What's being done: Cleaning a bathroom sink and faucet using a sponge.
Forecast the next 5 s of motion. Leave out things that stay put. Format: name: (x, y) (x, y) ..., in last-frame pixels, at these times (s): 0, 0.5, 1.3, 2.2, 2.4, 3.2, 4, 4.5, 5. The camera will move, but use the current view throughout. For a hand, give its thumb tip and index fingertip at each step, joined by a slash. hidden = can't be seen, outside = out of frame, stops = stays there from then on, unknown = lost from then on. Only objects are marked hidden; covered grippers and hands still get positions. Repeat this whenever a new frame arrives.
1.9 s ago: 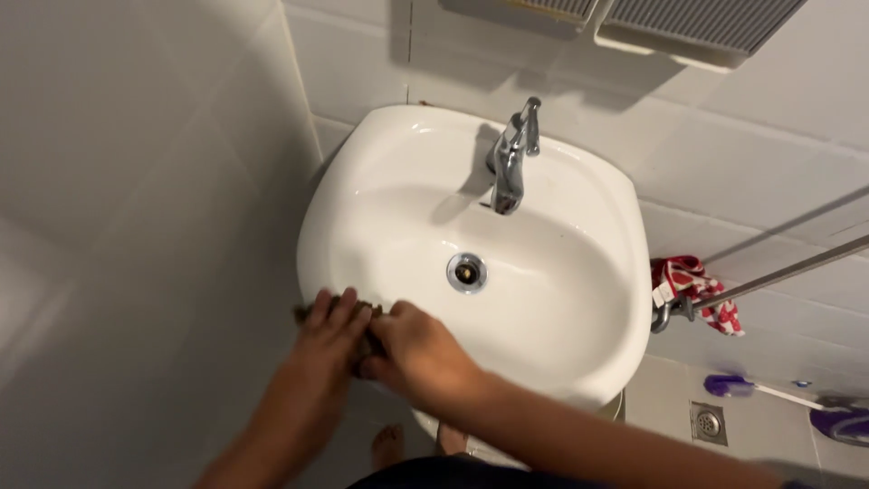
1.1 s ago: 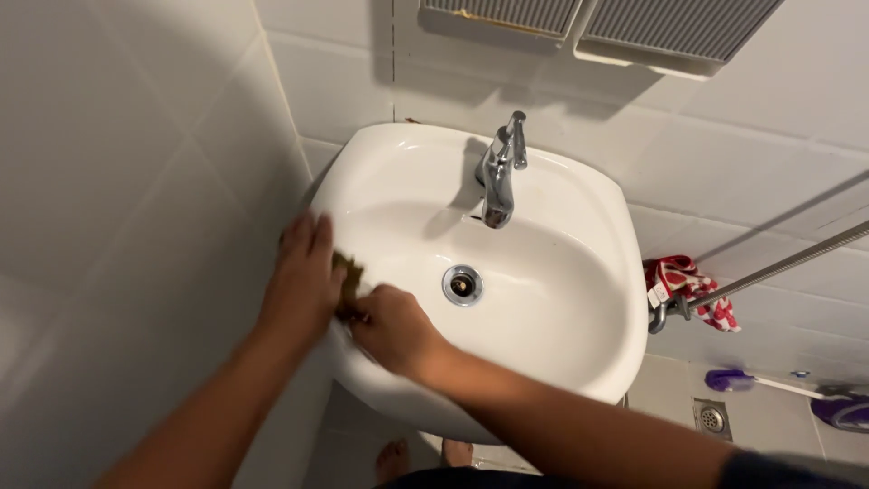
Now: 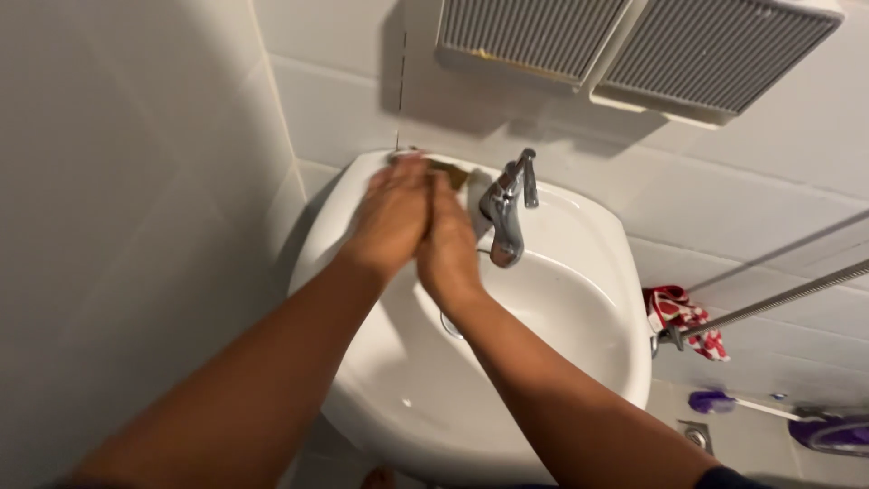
olive-green scouring sponge: (432, 178) (442, 178) (413, 215) (452, 249) (484, 254) (584, 284) (617, 234) (598, 208) (640, 296)
left hand: (419, 201)/(426, 167) (393, 187)/(393, 159) (414, 246)/(422, 214) (469, 281)/(475, 240) (504, 295)/(495, 249) (582, 304)/(594, 276) (603, 253)/(604, 229) (590, 222)/(573, 207) (624, 306)/(639, 280)
right hand: (427, 214)/(430, 170) (427, 248)/(427, 185) (444, 287)/(429, 233) (480, 256)/(451, 261) (528, 270)/(509, 286) (567, 290)/(532, 286) (622, 245)/(619, 232) (619, 202)/(608, 212) (638, 306)/(645, 279)

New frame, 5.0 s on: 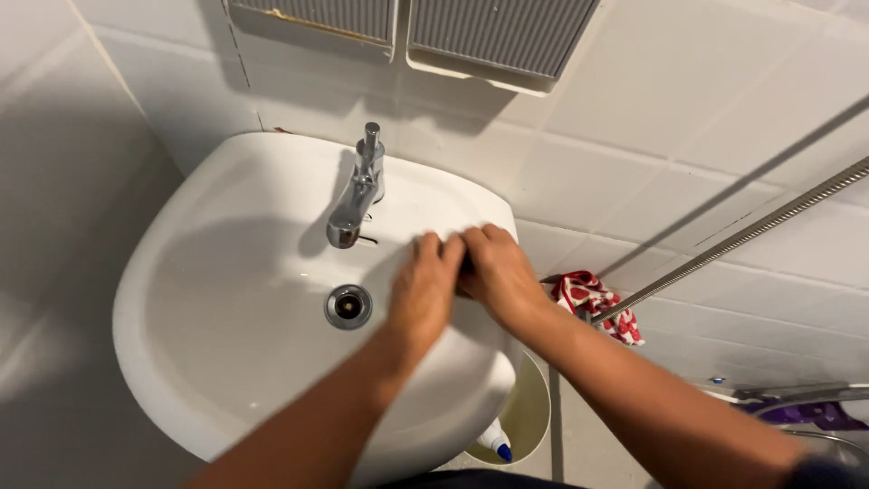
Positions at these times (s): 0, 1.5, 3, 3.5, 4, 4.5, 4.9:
olive-green scouring sponge: (459, 264) (363, 371) hidden hidden (357, 356) (325, 293) (328, 300)
left hand: (446, 274)/(456, 247) (360, 380)/(350, 353) (260, 334)/(260, 328) (274, 352)/(289, 317) (355, 365)/(362, 368) (348, 259)/(348, 252) (355, 269)/(351, 273)
right hand: (458, 274)/(461, 246) (366, 364)/(381, 359) (346, 343)/(352, 339) (351, 209)/(350, 208) (312, 181)/(346, 155) (321, 176)/(329, 154) (336, 177)/(350, 156)

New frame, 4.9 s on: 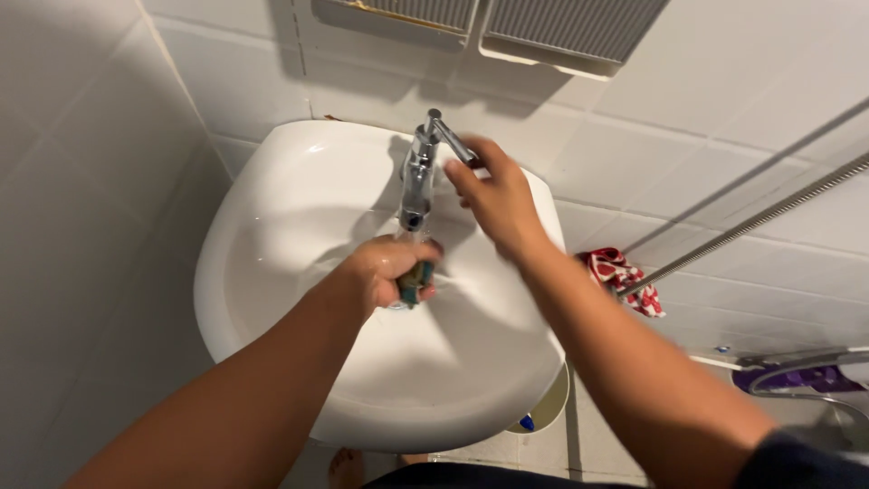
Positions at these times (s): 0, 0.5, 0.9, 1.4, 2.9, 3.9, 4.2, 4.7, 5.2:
olive-green scouring sponge: (414, 281) (344, 274) (407, 343) (389, 319) (287, 157) (263, 156) (256, 203) (239, 235) (283, 198)
chrome faucet lever: (455, 141) (434, 138) stops
left hand: (440, 252)/(434, 255) (353, 247)/(347, 240) (442, 382)/(450, 337) (415, 285)/(409, 285) (336, 183)/(307, 133) (286, 163)/(261, 136) (280, 237)/(260, 177) (276, 274)/(259, 219) (301, 241)/(302, 184)
right hand: (448, 164)/(453, 144) (386, 247)/(377, 254) (375, 268)/(383, 262) (379, 236)/(388, 258) (373, 222)/(362, 215) (395, 228)/(370, 225) (317, 244)/(305, 243) (275, 259)/(261, 261) (321, 291)/(314, 287)

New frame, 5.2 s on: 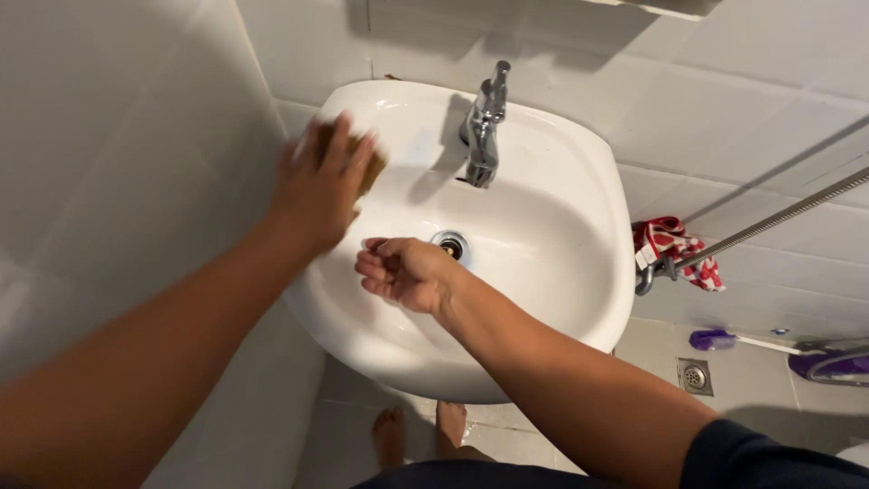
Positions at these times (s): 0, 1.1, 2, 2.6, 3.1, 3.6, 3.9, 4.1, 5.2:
olive-green scouring sponge: (346, 153) (415, 269) (406, 284) (443, 326) (508, 276) (473, 332) (401, 298) (437, 286) (444, 305)
left hand: (361, 199)/(367, 139) (412, 284)/(417, 236) (402, 300)/(410, 265) (455, 334)/(453, 320) (537, 304)/(529, 255) (475, 326)/(471, 328) (402, 323)/(400, 295) (421, 305)/(415, 260) (440, 324)/(430, 314)
right hand: (376, 251)/(370, 247) (419, 273)/(410, 266) (501, 312)/(495, 318) (458, 339)/(451, 319) (516, 280)/(510, 244) (494, 326)/(483, 309) (441, 343)/(425, 323) (442, 308)/(434, 280) (450, 313)/(463, 307)

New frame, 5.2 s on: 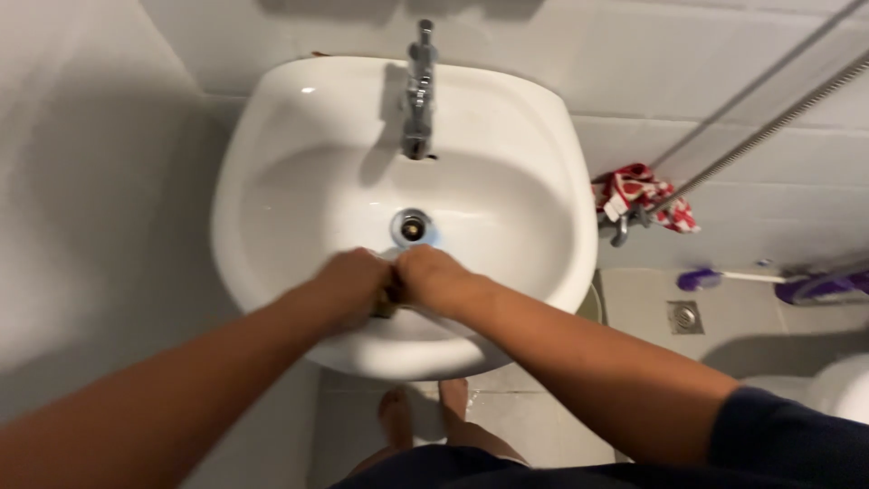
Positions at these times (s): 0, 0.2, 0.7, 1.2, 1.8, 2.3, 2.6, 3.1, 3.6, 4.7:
olive-green scouring sponge: (387, 292) (451, 256) (445, 305) (459, 311) (493, 92) (518, 151) (547, 127) (576, 212) (554, 184) (320, 348)
left hand: (384, 312)/(373, 303) (443, 290)/(434, 275) (426, 307)/(432, 303) (458, 320)/(462, 313) (487, 86)/(479, 87) (503, 174)/(498, 134) (558, 113)/(545, 96) (566, 232)/(574, 222) (545, 194)/(565, 164) (299, 368)/(323, 344)
right hand: (392, 299)/(408, 291) (445, 284)/(467, 270) (453, 299)/(462, 300) (481, 314)/(482, 299) (500, 109)/(495, 83) (532, 135)/(526, 116) (560, 127)/(560, 113) (580, 217)/(583, 205) (565, 182)/(571, 176) (331, 373)/(344, 349)

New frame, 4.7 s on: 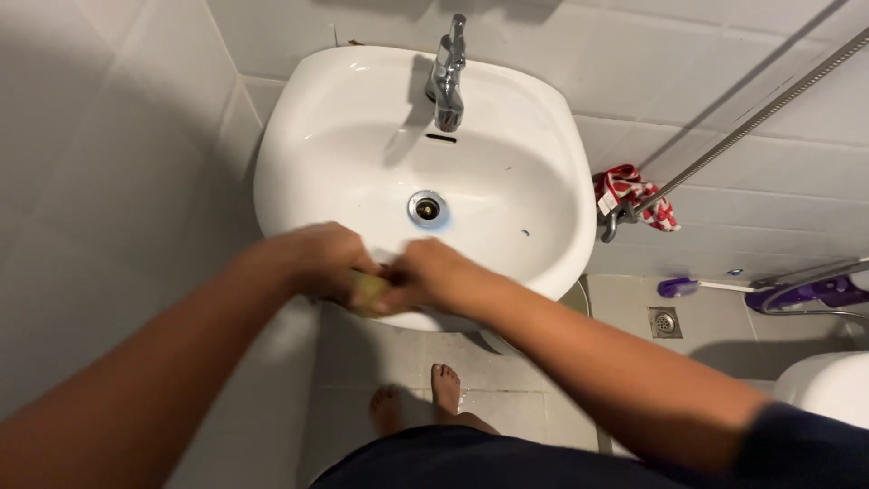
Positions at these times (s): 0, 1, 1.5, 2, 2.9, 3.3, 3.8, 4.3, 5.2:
olive-green scouring sponge: (369, 291) (282, 192) (268, 127) (323, 97) (396, 72) (399, 103) (504, 88) (574, 107) (596, 217)
left hand: (350, 308)/(368, 292) (272, 208)/(273, 154) (257, 137)/(253, 112) (301, 99)/(303, 90) (378, 95)/(378, 75) (383, 132)/(389, 118) (511, 109)/(501, 94) (585, 112)/(584, 107) (594, 232)/(590, 213)
right hand: (383, 308)/(391, 292) (275, 215)/(289, 227) (284, 152)/(275, 111) (348, 129)/(348, 88) (378, 142)/(380, 82) (404, 159)/(400, 126) (526, 109)/(520, 88) (589, 120)/(588, 115) (597, 240)/(601, 219)

